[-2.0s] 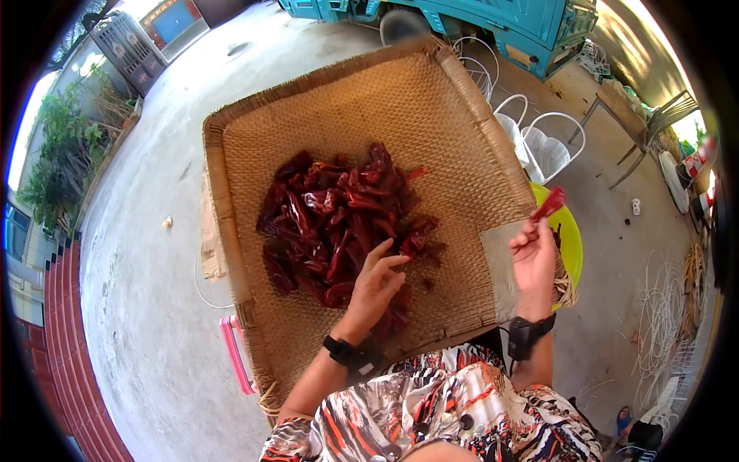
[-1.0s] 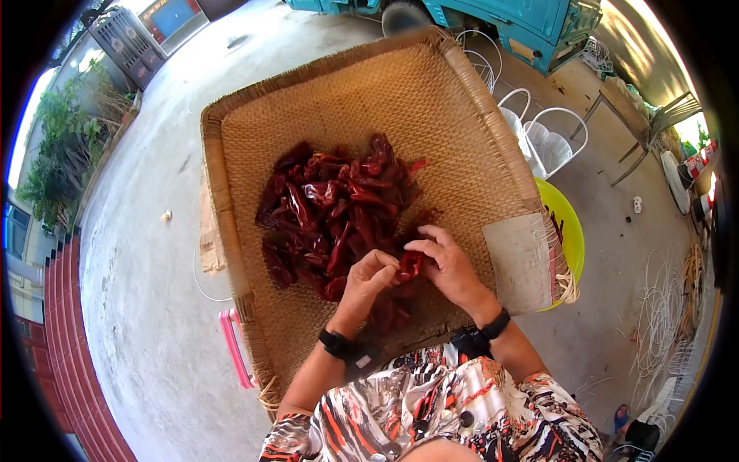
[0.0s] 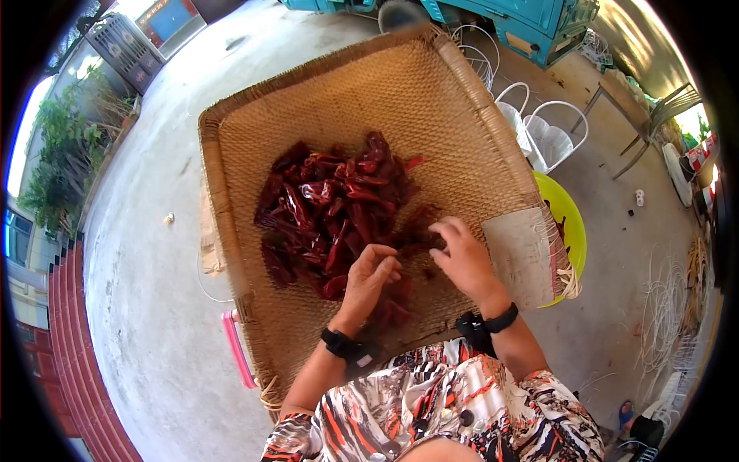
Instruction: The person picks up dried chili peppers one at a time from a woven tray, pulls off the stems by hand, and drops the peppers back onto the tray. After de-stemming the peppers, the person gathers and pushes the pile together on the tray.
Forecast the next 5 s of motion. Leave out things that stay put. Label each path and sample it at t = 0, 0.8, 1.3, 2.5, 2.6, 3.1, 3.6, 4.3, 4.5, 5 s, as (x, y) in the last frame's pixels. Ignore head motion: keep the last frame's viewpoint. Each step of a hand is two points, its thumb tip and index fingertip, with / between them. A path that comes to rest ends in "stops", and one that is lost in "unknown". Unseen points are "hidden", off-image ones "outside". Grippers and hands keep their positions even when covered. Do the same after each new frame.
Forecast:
dried red chili pepper: (423, 244) (411, 250) (412, 261) (413, 253) (414, 259) (569, 210) hidden hidden hidden hidden
dried red chili pepper: (423, 216) (423, 216) (423, 216) (423, 216) (423, 216) (423, 216) (418, 229) (412, 248) (413, 252) (403, 262)
left hand: (392, 257)/(395, 253) (395, 257)/(396, 244) (397, 261)/(398, 257) (405, 268)/(408, 259) (407, 269)/(408, 259) (401, 263)/(402, 254) (400, 264)/(403, 256) (399, 262)/(398, 248) (400, 262)/(402, 251) (394, 258)/(399, 261)
right hand: (434, 250)/(434, 230) (426, 258)/(430, 251) (426, 251)/(428, 246) (422, 250)/(418, 244) (423, 251)/(419, 245) (567, 206)/(574, 196) (422, 242)/(421, 212) (426, 248)/(423, 238) (422, 255)/(421, 245) (408, 276)/(407, 267)

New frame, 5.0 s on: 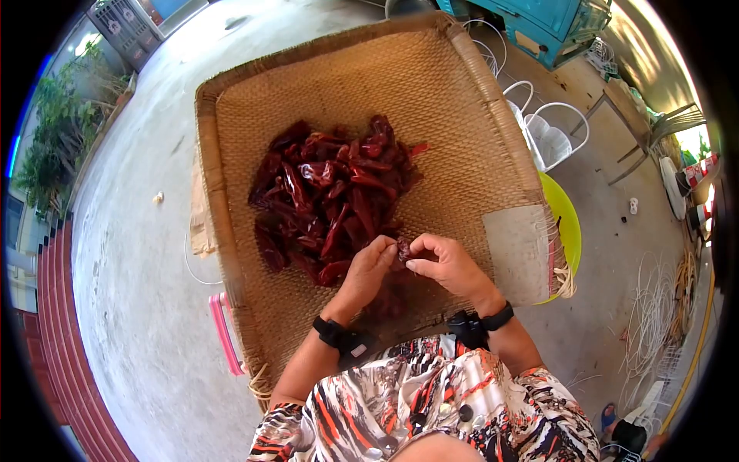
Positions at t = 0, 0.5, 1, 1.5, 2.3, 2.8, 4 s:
dried red chili pepper: (404, 251) (405, 253) (413, 251) (561, 195) hidden hidden hidden
dried red chili pepper: hidden hidden hidden hidden hidden (387, 268) (464, 217)
left hand: (395, 246)/(399, 250) (397, 247)/(397, 241) (399, 249)/(397, 244) (393, 246)/(394, 236) (370, 235)/(374, 228) (385, 274)/(388, 258) (393, 272)/(395, 253)
right hand: (409, 265)/(408, 256) (411, 259)/(410, 253) (410, 259)/(405, 244) (559, 201)/(562, 191) (433, 262)/(434, 257) (539, 211)/(544, 202) (479, 219)/(474, 216)

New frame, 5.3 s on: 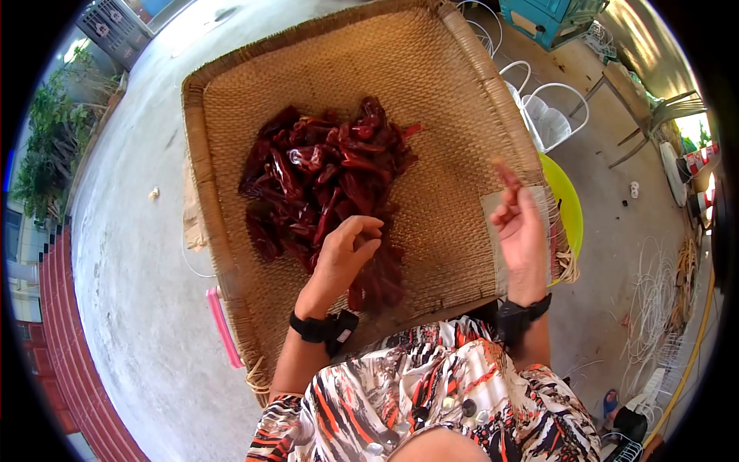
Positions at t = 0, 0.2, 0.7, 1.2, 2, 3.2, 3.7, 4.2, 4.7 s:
dried red chili pepper: (508, 179) (568, 180) hidden hidden hidden hidden hidden hidden hidden
dried red chili pepper: hidden hidden (397, 249) (387, 243) (565, 182) hidden hidden hidden hidden
dried red chili pepper: hidden hidden hidden hidden (392, 254) (556, 177) hidden hidden hidden
dried red chili pepper: hidden hidden hidden hidden hidden hidden (404, 240) (433, 220) hidden
left hand: (380, 245)/(382, 226) (380, 253)/(388, 234) (378, 249)/(383, 241) (377, 239)/(379, 230) (392, 263)/(397, 245) (396, 254)/(386, 238) (393, 250)/(391, 244) (387, 239)/(385, 223) (374, 230)/(372, 214)
right hand: (525, 191)/(511, 185) (568, 196)/(559, 184) (411, 256)/(409, 245) (396, 259)/(396, 238) (567, 185)/(559, 176) (564, 185)/(549, 180) (425, 231)/(421, 229) (447, 218)/(439, 220) (536, 200)/(529, 193)

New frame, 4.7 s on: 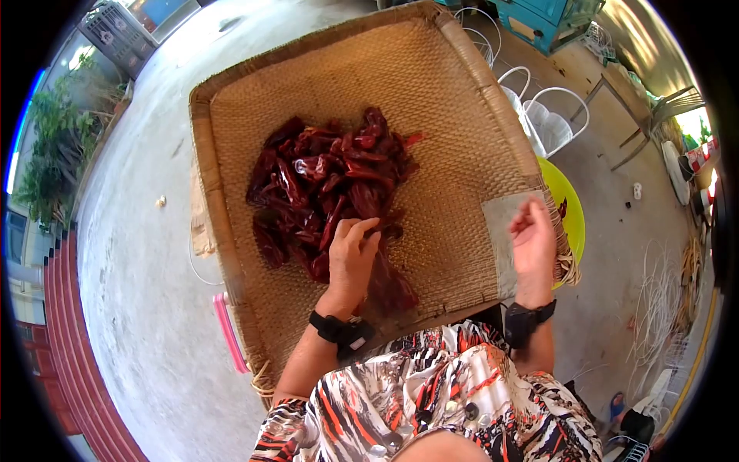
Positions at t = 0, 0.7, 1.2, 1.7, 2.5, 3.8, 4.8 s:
dried red chili pepper: hidden (392, 211) (403, 204) (406, 230) hidden hidden hidden
left hand: (377, 237)/(375, 221) (379, 237)/(377, 233) (391, 240)/(382, 223) (401, 250)/(400, 244) (399, 282)/(399, 266) (390, 258)/(386, 229) (387, 250)/(383, 229)
right hand: (535, 204)/(528, 198) (417, 233)/(418, 214) (409, 224)/(416, 210) (408, 238)/(405, 232) (439, 247)/(435, 240) (548, 199)/(532, 192) (396, 254)/(400, 240)

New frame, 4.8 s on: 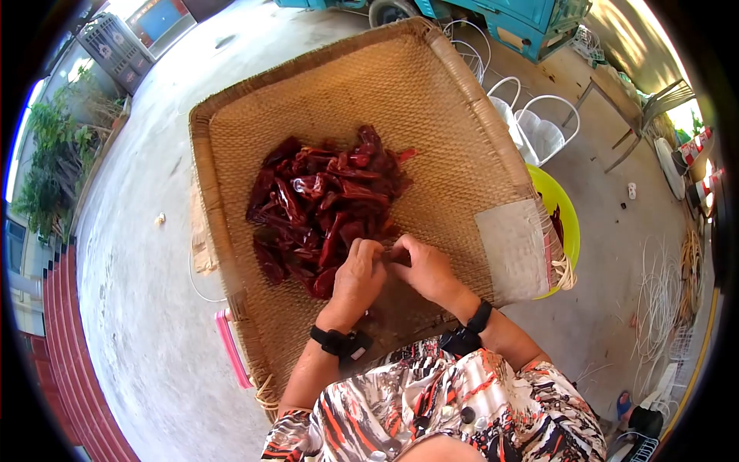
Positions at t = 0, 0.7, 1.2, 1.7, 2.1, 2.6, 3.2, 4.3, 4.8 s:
dried red chili pepper: (391, 255) (401, 247) (554, 174) hidden hidden hidden hidden hidden hidden
dried red chili pepper: hidden hidden hidden (378, 253) (385, 261) (555, 193) hidden hidden hidden
dried red chili pepper: hidden hidden hidden hidden hidden hidden (370, 243) (548, 194) hidden
left hand: (383, 263)/(379, 244) (391, 270)/(389, 257) (362, 248)/(354, 222) (371, 246)/(361, 240) (373, 247)/(379, 245) (347, 245)/(336, 228) (361, 251)/(358, 244) (330, 261)/(323, 247) (341, 285)/(336, 270)
right hand: (392, 267)/(395, 253) (407, 247)/(403, 246) (562, 197)/(554, 191) (398, 262)/(395, 244) (398, 261)/(390, 258) (553, 201)/(540, 192) (415, 263)/(414, 232) (553, 201)/(537, 191) (430, 242)/(420, 237)

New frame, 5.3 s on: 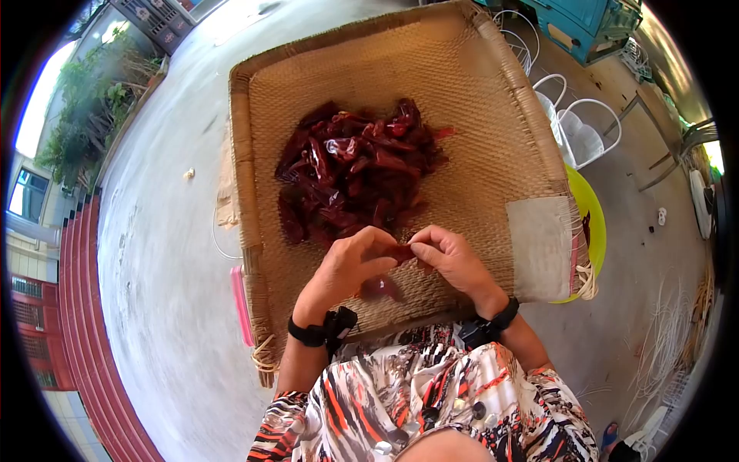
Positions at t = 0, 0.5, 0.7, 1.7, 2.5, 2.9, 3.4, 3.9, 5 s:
dried red chili pepper: (396, 253) (578, 197) hidden hidden hidden hidden hidden hidden hidden
dried red chili pepper: hidden (334, 250) (336, 245) (467, 205) hidden hidden hidden hidden hidden
dried red chili pepper: hidden hidden hidden hidden (407, 257) (420, 259) (445, 232) (580, 188) hidden
dried red chili pepper: hidden hidden hidden hidden hidden hidden hidden (371, 272) (512, 181)
left hand: (391, 261)/(389, 246) (325, 258)/(332, 238) (331, 254)/(334, 235) (361, 252)/(348, 234) (400, 267)/(403, 253) (414, 269)/(409, 260) (382, 269)/(386, 252) (358, 270)/(369, 249) (347, 201)/(343, 190)
right hand: (415, 245)/(411, 244) (573, 200)/(565, 191) (535, 207)/(525, 199) (484, 217)/(482, 215) (430, 259)/(426, 244) (435, 256)/(431, 253) (458, 232)/(451, 233) (574, 189)/(566, 183) (522, 195)/(508, 194)

